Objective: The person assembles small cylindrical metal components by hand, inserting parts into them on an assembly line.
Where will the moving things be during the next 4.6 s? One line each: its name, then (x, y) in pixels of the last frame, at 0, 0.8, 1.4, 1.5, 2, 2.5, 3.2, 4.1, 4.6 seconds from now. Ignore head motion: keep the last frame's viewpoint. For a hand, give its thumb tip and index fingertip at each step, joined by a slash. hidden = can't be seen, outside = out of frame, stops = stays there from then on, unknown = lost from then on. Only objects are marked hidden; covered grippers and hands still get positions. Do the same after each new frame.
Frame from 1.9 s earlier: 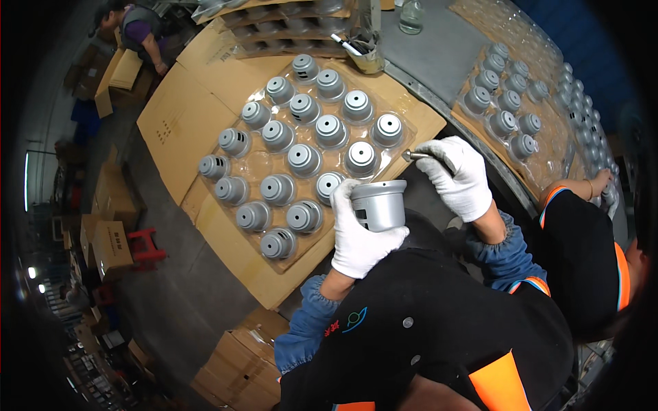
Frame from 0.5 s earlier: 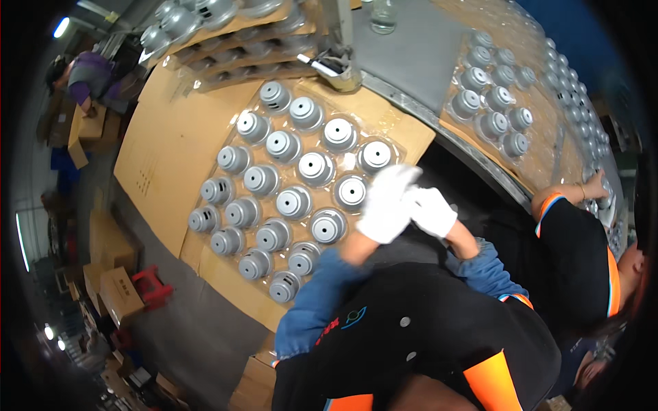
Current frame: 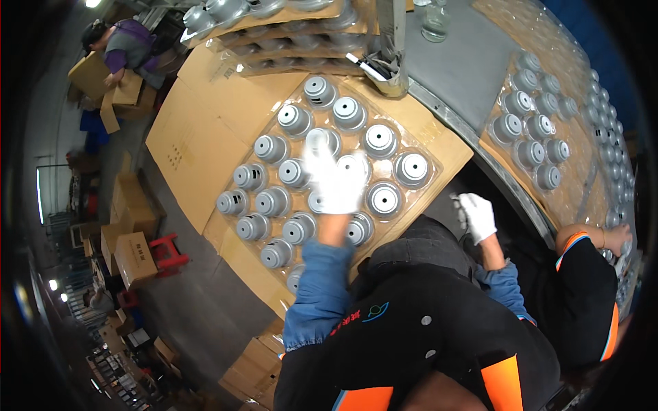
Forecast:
small metal deburring tool: (458, 207) (403, 167) (421, 176) (419, 177) (409, 232) (409, 237) (409, 237) (442, 201) (451, 191)
silver cylindrical metal housing: (294, 173) (374, 213) (396, 238) (396, 240) (384, 243) (384, 248) (381, 255) (400, 250) (386, 266)
left hand: (358, 157)/(324, 133) (363, 220)/(352, 200) (423, 271)/(375, 203) (425, 276)/(374, 208) (412, 265)/(360, 218) (404, 265)/(364, 225) (399, 269)/(366, 232) (413, 262)/(384, 223) (414, 288)/(361, 233)
right hand: (460, 195)/(455, 206) (406, 178)/(397, 172) (426, 178)/(414, 181) (425, 181)/(417, 188) (425, 227)/(416, 224) (430, 237)/(416, 230) (424, 242)/(422, 237) (437, 211)/(435, 210) (448, 195)/(456, 199)

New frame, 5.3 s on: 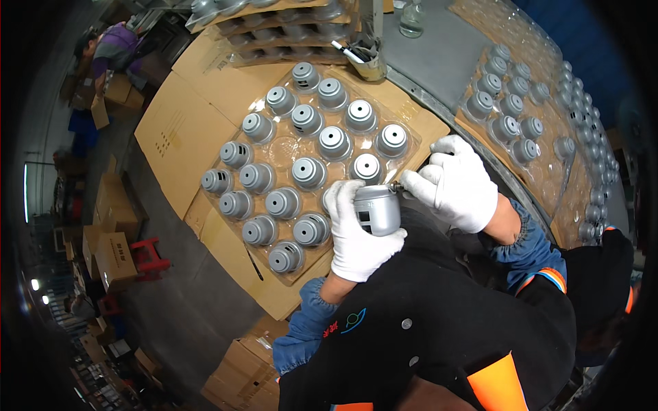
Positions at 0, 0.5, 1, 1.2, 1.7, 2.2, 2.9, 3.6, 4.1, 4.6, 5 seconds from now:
small metal deburring tool: (399, 187) (402, 191) (406, 165) (383, 146) (415, 146) (416, 152) (347, 124) (377, 139) (374, 140) (372, 138) (380, 127)
silver cylindrical metal housing: (376, 209) (376, 208) (375, 208) (377, 207) (281, 155) (280, 152) stops
silver cylindrical metal housing: (306, 119) (306, 119) (306, 119) (306, 119) (306, 119) (306, 119) (324, 177) (357, 205) (359, 211) (362, 213) (356, 181)
left hand: (399, 230)/(356, 183) (394, 230)/(363, 185) (389, 225)/(354, 183) (403, 235)/(361, 182) (300, 170)/(258, 138) (304, 123)/(290, 106) (342, 191)/(323, 170) (383, 240)/(321, 177) (387, 243)/(324, 184) (393, 240)/(329, 187) (381, 193)/(323, 168)
right hand: (424, 196)/(411, 179) (426, 200)/(424, 189) (414, 156)/(417, 180) (386, 153)/(388, 155) (412, 151)/(425, 156) (413, 153)/(419, 155) (349, 133)/(345, 141) (376, 146)/(368, 159) (375, 147)/(368, 160) (373, 146)/(365, 158) (374, 138)/(370, 142)

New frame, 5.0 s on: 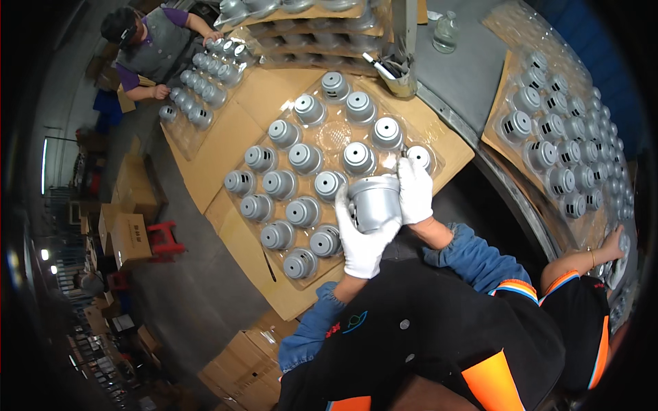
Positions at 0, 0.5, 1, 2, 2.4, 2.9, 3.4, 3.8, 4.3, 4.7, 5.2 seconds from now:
small metal deburring tool: (404, 153) (449, 133) (440, 139) (399, 134) (396, 139) (404, 134) (401, 136) (408, 134) (420, 124) (456, 115) (439, 125)
silver cylindrical metal housing: (375, 203) (331, 131) stops
silver cylindrical metal housing: (360, 107) (360, 107) (360, 106) (381, 196) (386, 202) (387, 200) (391, 210) (392, 204) (388, 163) (364, 102) (360, 107)
left hand: (398, 220)/(344, 188) (337, 136)/(323, 119) (360, 120)/(342, 94) (413, 226)/(343, 168) (392, 231)/(359, 176) (407, 229)/(354, 180) (398, 237)/(362, 183) (398, 235)/(363, 172) (400, 171)/(361, 155) (366, 116)/(358, 96) (275, 122)/(258, 115)
right hand: (397, 164)/(393, 166) (446, 137)/(438, 144) (439, 142)/(433, 152) (389, 155)/(384, 144) (390, 154)/(381, 151) (394, 152)/(391, 152) (399, 148)/(389, 150) (399, 155)/(396, 156) (415, 130)/(407, 128) (452, 120)/(444, 128) (438, 129)/(432, 139)

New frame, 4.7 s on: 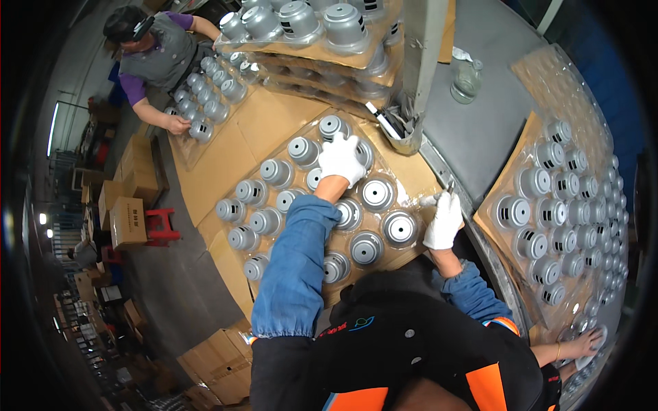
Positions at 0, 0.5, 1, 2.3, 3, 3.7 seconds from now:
small metal deburring tool: (451, 189) (432, 195) (378, 213) (349, 208) (351, 266) (361, 274)
silver cylindrical metal housing: (230, 210) (230, 210) (226, 212) (319, 268) (327, 267) (335, 272)
left hand: (360, 168)/(356, 144) (268, 161)/(252, 150) (231, 216)/(217, 209) (335, 289)/(293, 245) (350, 282)/(311, 242) (352, 283)/(316, 247)
right hand: (445, 194)/(436, 199) (428, 200)/(421, 208) (368, 224)/(375, 216) (338, 227)/(333, 226) (375, 278)/(361, 260) (390, 294)/(376, 270)

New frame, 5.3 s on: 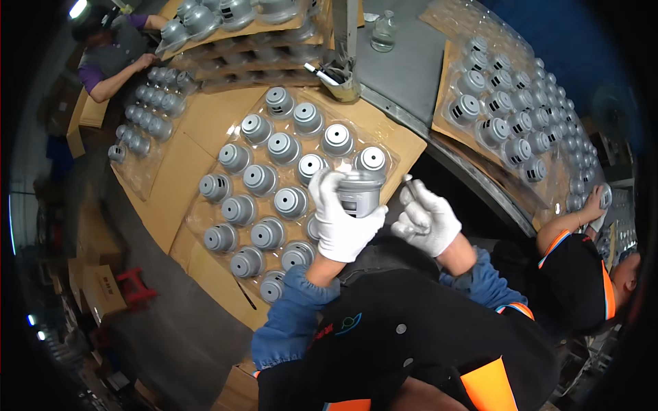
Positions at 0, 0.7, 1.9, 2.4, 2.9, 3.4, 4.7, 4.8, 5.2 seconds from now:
small metal deburring tool: (408, 180) (393, 200) (407, 208) (385, 178) (424, 170) (419, 167) (333, 196) (333, 197) (341, 199)
silver cylindrical metal housing: (359, 193) (366, 216) (371, 209) (386, 219) (370, 227) (363, 225) (318, 217) stops
left hand: (377, 208)/(342, 178) (390, 234)/(348, 189) (387, 222)/(367, 197) (412, 240)/(383, 197) (389, 245)/(348, 202) (384, 241)/(342, 201) (346, 224)/(297, 203) stops
right hand: (420, 182)/(410, 200) (418, 209)/(408, 197) (414, 202)/(419, 219) (388, 186)/(392, 181) (423, 171)/(431, 178) (416, 171)/(426, 177) (360, 202)/(343, 187) (361, 204)/(344, 189) (374, 207)/(351, 187)

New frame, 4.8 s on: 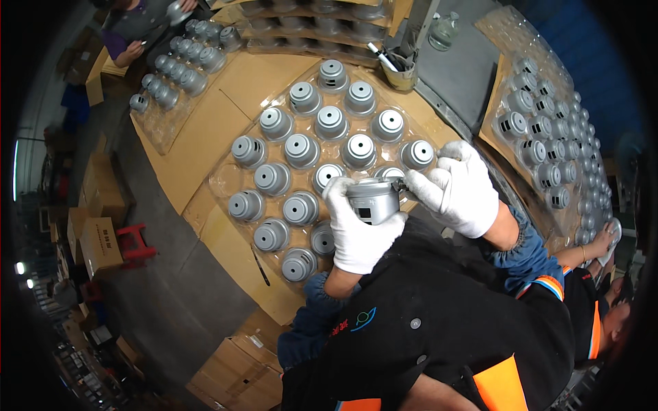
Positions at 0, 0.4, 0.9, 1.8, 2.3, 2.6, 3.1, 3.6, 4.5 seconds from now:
small metal deburring tool: (401, 184) (407, 187) (419, 195) (391, 166) (443, 154) (425, 197) (427, 182) (428, 172) (373, 157)
silver cylindrical metal housing: (372, 201) (378, 202) (382, 200) (393, 200) (392, 212) (392, 213) (383, 213) (218, 170) (219, 174)
silver cylindrical metal housing: (248, 151) (248, 151) (248, 151) (248, 151) (248, 151) (248, 151) (248, 151) (248, 151) (261, 171)
left hand: (399, 213)/(352, 183) (402, 214)/(358, 181) (400, 215)/(373, 189) (423, 228)/(390, 184) (409, 232)/(369, 184) (415, 229)/(371, 189) (408, 230)/(369, 187) (228, 171)/(203, 165) (258, 173)/(243, 160)
right hand: (426, 196)/(416, 179) (436, 201)/(422, 178) (423, 189)/(437, 215) (393, 181)/(396, 172) (438, 159)/(445, 157) (443, 202)/(442, 201) (422, 211)/(411, 199) (427, 179)/(430, 174) (367, 165)/(368, 167)

